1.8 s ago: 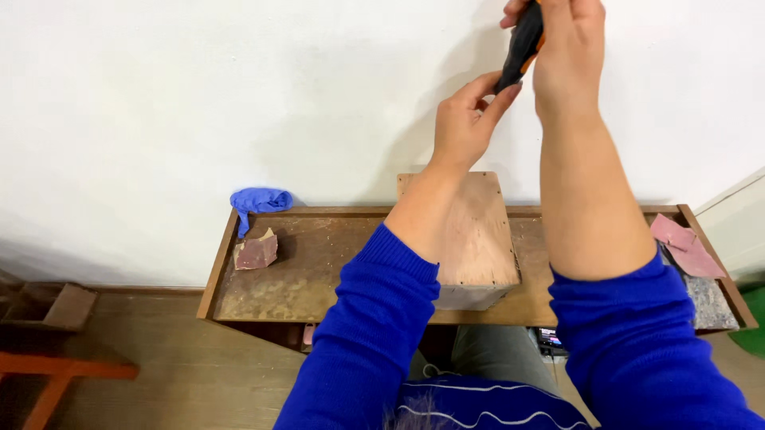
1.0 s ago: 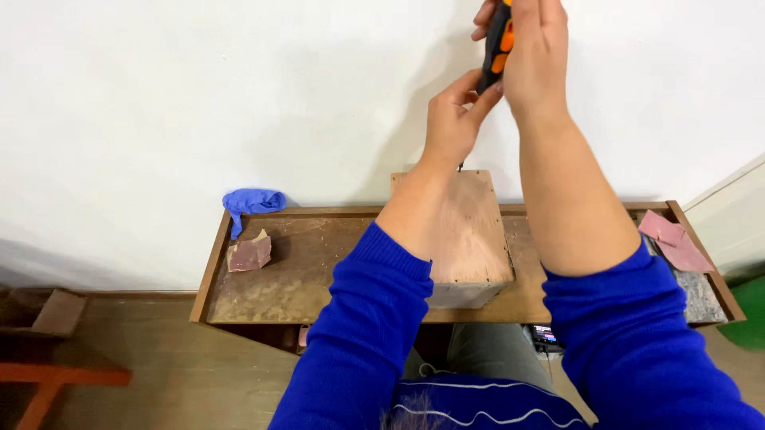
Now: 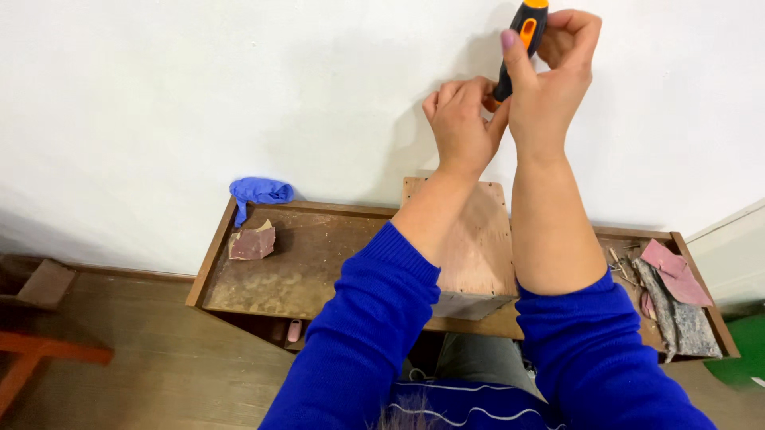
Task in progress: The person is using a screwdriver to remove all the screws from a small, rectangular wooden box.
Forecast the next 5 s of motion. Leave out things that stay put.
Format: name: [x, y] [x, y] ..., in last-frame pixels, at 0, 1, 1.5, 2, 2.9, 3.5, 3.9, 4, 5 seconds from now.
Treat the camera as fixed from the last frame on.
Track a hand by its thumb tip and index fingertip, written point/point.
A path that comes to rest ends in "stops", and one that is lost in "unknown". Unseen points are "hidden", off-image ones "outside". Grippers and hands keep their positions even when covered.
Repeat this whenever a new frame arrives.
black and orange screwdriver: [512, 69] [519, 75] [522, 72] [518, 71] [514, 76] [485, 72] [470, 67] [467, 65] [475, 70]
left hand: [516, 97]/[500, 99] [528, 100]/[503, 104] [524, 101]/[499, 109] [515, 97]/[521, 83] [521, 100]/[501, 95] [491, 89]/[488, 75] [475, 82]/[474, 87] [473, 81]/[472, 86] [481, 86]/[479, 86]
right hand: [515, 27]/[550, 28] [529, 37]/[541, 31] [545, 33]/[558, 24] [544, 32]/[538, 26] [532, 36]/[559, 19] [475, 170]/[490, 183] [477, 176]/[476, 175] stops

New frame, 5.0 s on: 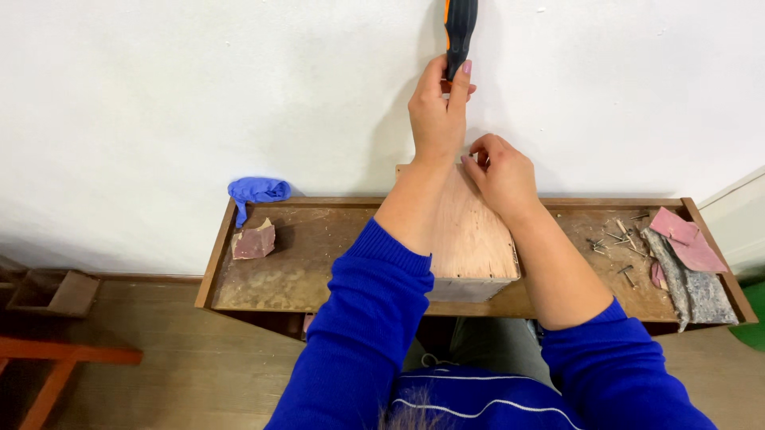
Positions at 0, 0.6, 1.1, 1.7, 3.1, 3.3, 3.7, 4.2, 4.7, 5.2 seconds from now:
black and orange screwdriver: [457, 50] [468, 58] [463, 56] [464, 58] [474, 73] [476, 72] [485, 60] [487, 55] [473, 62] [474, 65]
left hand: [464, 66]/[463, 66] [481, 72]/[464, 83] [477, 68]/[462, 79] [477, 69]/[460, 81] [493, 76]/[470, 99] [496, 83]/[475, 84] [488, 77]/[484, 67] [485, 76]/[480, 64] [481, 77]/[469, 52] [485, 79]/[472, 53]
right hand: [469, 158]/[475, 158] [473, 161]/[469, 156] [473, 164]/[471, 158] [473, 164]/[471, 159] [553, 134]/[565, 119] [462, 68]/[510, 27] [512, 30]/[510, 7] [494, 30]/outside [476, 41]/[488, 7] [473, 46]/[501, 14]

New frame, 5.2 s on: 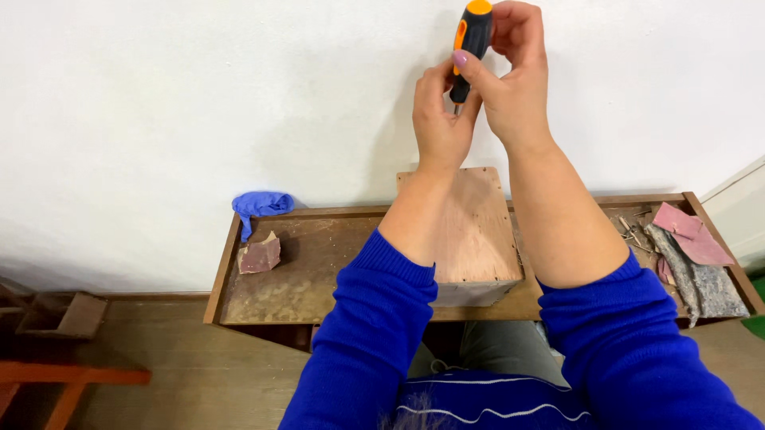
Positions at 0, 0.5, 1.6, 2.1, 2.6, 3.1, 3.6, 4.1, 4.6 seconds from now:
black and orange screwdriver: [465, 72] [484, 66] [411, 91] [379, 84] [379, 82] [408, 67] [408, 69] [403, 70] [415, 74]
left hand: [477, 84]/[463, 59] [472, 83]/[472, 51] [426, 69]/[414, 95] [397, 66]/[389, 65] [398, 67]/[393, 71] [421, 76]/[420, 70] [425, 76]/[411, 60] [419, 73]/[408, 62] [433, 74]/[415, 89]
right hand: [462, 53]/[487, 22] [490, 49]/[498, 17] [443, 162]/[454, 168] [445, 163]/[445, 163] stops

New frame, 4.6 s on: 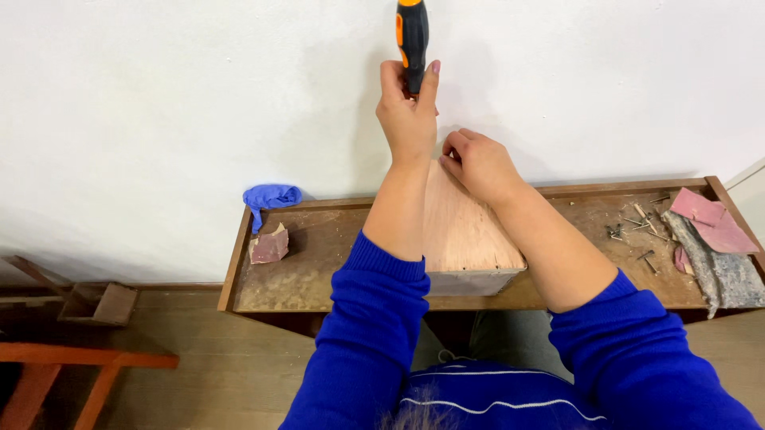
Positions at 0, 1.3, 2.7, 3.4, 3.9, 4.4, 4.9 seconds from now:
black and orange screwdriver: [414, 66] [397, 58] [412, 55] [394, 68] [396, 64] [402, 67] [403, 66]
left hand: [432, 65]/[414, 81] [428, 42]/[389, 56] [424, 56]/[418, 48] [421, 57]/[406, 72] [408, 65]/[411, 52] [418, 69]/[420, 74] [418, 71]/[422, 79]
right hand: [447, 158]/[454, 156] [446, 157]/[454, 158] [441, 158]/[451, 153] [444, 159]/[451, 151] [449, 156]/[439, 152] [458, 160]/[438, 156] [445, 152]/[441, 145]

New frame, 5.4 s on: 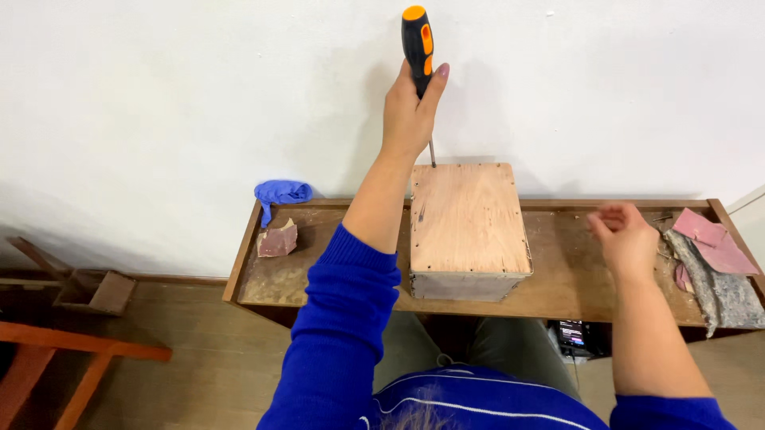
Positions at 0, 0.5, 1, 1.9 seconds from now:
black and orange screwdriver: [422, 72] [431, 68] [434, 69] [440, 67]
small metal screw: [528, 205] [595, 249] hidden hidden
left hand: [442, 68]/[431, 85] [457, 68]/[440, 63] [453, 83]/[448, 63] [451, 81]/[453, 70]
right hand: [590, 214]/[601, 209] [553, 188]/[564, 186] [438, 42]/[463, 5] [461, 44]/[448, 13]

